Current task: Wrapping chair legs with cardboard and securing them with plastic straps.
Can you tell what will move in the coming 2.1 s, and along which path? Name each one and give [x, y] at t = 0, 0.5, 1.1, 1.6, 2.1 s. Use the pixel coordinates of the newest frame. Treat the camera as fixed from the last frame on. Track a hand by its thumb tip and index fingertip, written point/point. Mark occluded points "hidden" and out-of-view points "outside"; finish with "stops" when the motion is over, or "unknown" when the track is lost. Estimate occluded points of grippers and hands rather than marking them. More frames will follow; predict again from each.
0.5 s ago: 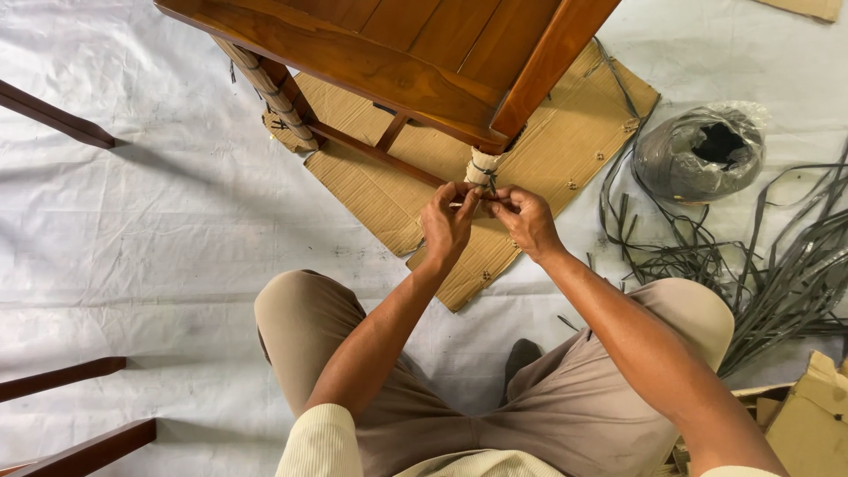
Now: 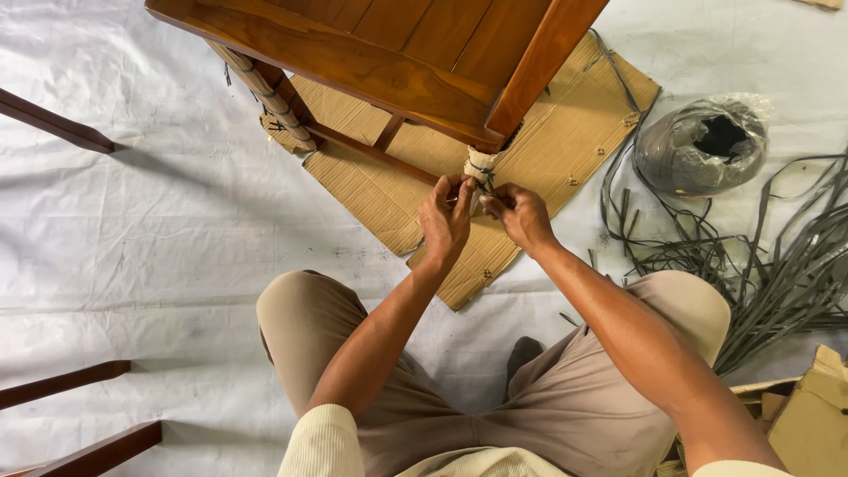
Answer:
short black plastic strap: [482, 189] [485, 190] [486, 194] [486, 170] [486, 170]
left hand: [470, 180]/[468, 181] [474, 181]/[474, 182] [474, 183]/[475, 181] [472, 196]/[473, 199] [526, 235]/[523, 234]
right hand: [483, 200]/[487, 202] [479, 204]/[483, 205] [480, 211]/[485, 212] [498, 229]/[501, 227] [539, 258]/[543, 249]

